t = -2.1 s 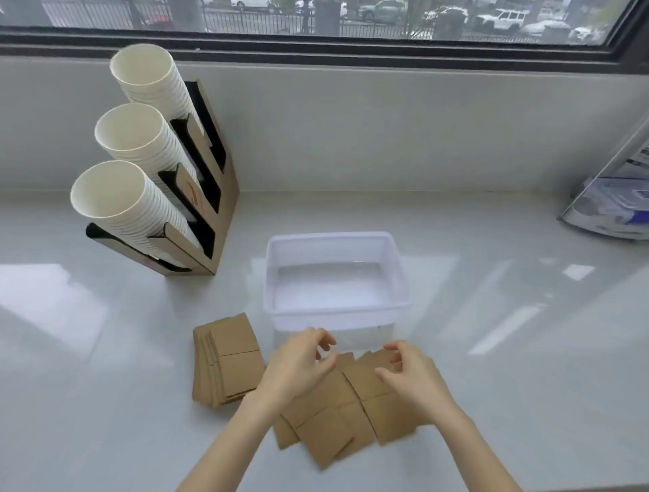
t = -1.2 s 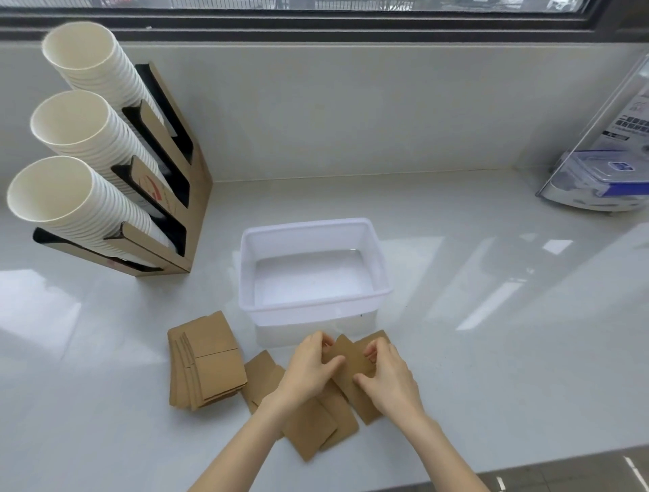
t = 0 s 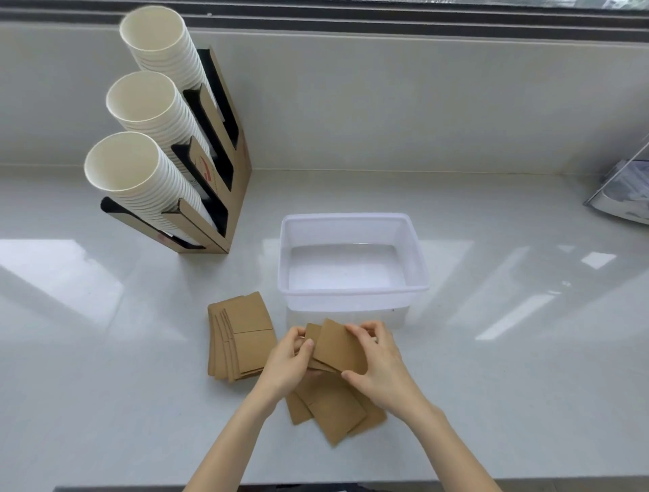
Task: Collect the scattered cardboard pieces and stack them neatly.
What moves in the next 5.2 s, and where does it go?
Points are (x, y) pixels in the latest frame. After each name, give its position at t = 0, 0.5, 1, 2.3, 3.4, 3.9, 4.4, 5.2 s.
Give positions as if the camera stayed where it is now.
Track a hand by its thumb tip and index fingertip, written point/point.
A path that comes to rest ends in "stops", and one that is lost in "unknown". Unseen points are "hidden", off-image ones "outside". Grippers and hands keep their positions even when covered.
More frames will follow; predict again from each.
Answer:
brown cardboard sleeve: (341, 348) (317, 341) (287, 328) hidden hidden hidden hidden hidden
brown cardboard sleeve: (333, 408) (333, 408) (311, 383) (313, 337) (288, 325) hidden hidden hidden
brown cardboard sleeve: (371, 415) (371, 415) (371, 415) (371, 415) (351, 351) (301, 334) (298, 332) (287, 333)
brown cardboard sleeve: hidden hidden (353, 400) (353, 400) (353, 400) (353, 400) (353, 400) (351, 342)
left hand: (309, 336)/(316, 338) (289, 331)/(292, 327) (259, 321)/(260, 314) (286, 330)/(292, 326) (261, 320)/(256, 312) (275, 322)/(277, 316) (274, 325)/(269, 315) (261, 326)/(254, 311)
right hand: (339, 366)/(342, 318) (323, 353)/(343, 307) (308, 403)/(327, 363) (325, 357)/(317, 310) (351, 367)/(363, 323) (314, 355)/(303, 303) (320, 339)/(323, 298) (339, 360)/(360, 317)

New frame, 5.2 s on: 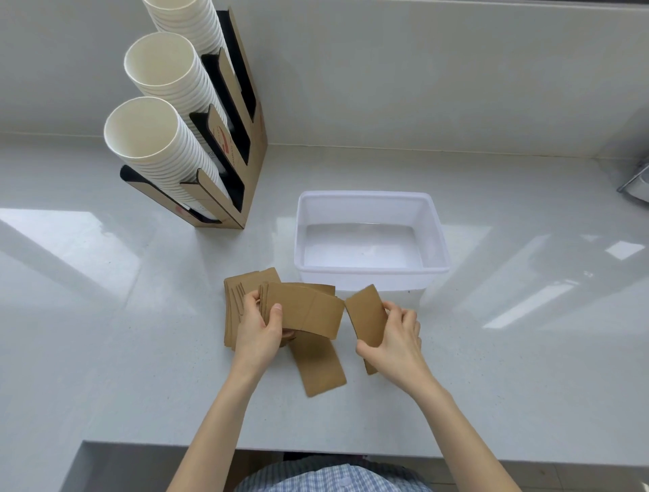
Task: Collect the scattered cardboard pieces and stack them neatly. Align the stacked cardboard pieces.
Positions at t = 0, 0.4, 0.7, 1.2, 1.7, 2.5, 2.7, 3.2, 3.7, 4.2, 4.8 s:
brown cardboard sleeve: (368, 321) (323, 312) (310, 311) (278, 306) (279, 308) hidden hidden hidden hidden hidden hidden
brown cardboard sleeve: (318, 363) (318, 363) (318, 363) (311, 356) (334, 336) (325, 317) (323, 317) (366, 318) (372, 338) (364, 337) (349, 313)
left hand: (277, 301)/(270, 286) (288, 303)/(292, 295) (297, 306)/(286, 291) (252, 301)/(238, 288) (250, 302)/(237, 289) (286, 304)/(282, 293) (303, 307)/(288, 291) (342, 320)/(339, 304) (349, 341)/(342, 311) (336, 337)/(332, 318) (325, 302)/(325, 296)
right hand: (354, 338)/(376, 297) (331, 333)/(322, 281) (318, 333)/(310, 279) (296, 367)/(334, 331) (336, 361)/(355, 331) (335, 343)/(336, 292) (333, 342)/(332, 290) (381, 326)/(397, 278) (391, 347)/(387, 312) (388, 343)/(382, 308) (364, 327)/(364, 309)

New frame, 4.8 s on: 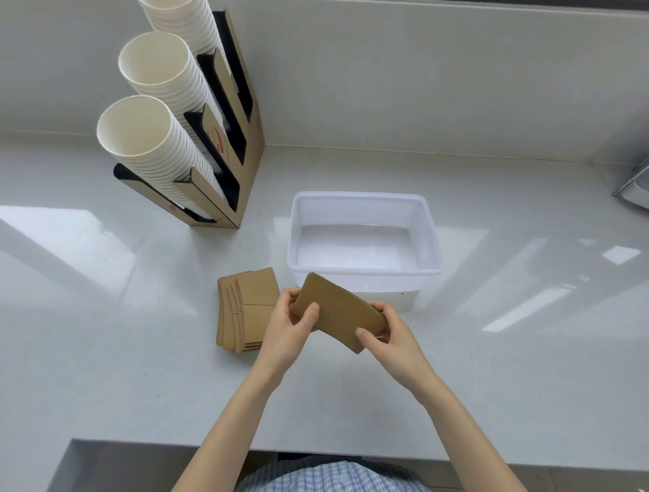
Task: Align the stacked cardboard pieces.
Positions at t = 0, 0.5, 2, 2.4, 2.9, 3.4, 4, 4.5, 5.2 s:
fanned stack of brown cardboard sleeves: (246, 309) (246, 309) (249, 317) (257, 319) (304, 301) (335, 302) (328, 311) (333, 315) (334, 319)
brown cardboard sleeve: (339, 312) (302, 314) hidden hidden hidden hidden hidden hidden hidden
left hand: (316, 302)/(316, 296) (286, 290)/(283, 270) (253, 305)/(234, 299) (263, 320)/(241, 299) (306, 329)/(300, 286) (341, 345)/(329, 290) (329, 338)/(308, 272) (324, 339)/(310, 286) (319, 351)/(305, 291)
right hand: (355, 328)/(356, 309) (305, 300)/(300, 295) (258, 299)/(269, 289) (262, 317)/(271, 304) (312, 321)/(321, 285) (334, 344)/(346, 294) (336, 352)/(338, 293) (351, 350)/(345, 285) (350, 347)/(368, 291)

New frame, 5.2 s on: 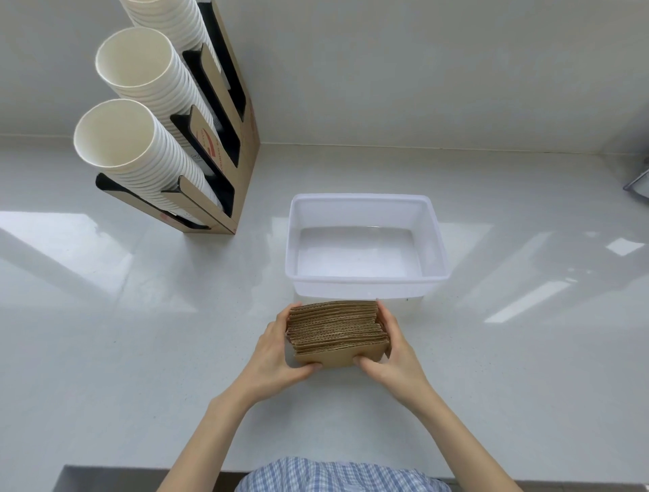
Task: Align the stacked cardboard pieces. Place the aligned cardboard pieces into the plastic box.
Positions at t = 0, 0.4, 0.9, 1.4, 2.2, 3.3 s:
fanned stack of brown cardboard sleeves: (337, 333) (337, 335) (338, 337) (335, 323) (331, 284) (332, 238)
left hand: (322, 367)/(305, 303) (326, 365)/(300, 296) (324, 365)/(310, 308) (323, 339)/(314, 300) (315, 287)/(308, 253) (283, 229)/(280, 228)
right hand: (354, 360)/(372, 300) (357, 362)/(377, 301) (357, 363)/(366, 309) (357, 344)/(364, 300) (326, 278)/(326, 223) (325, 224)/(324, 239)

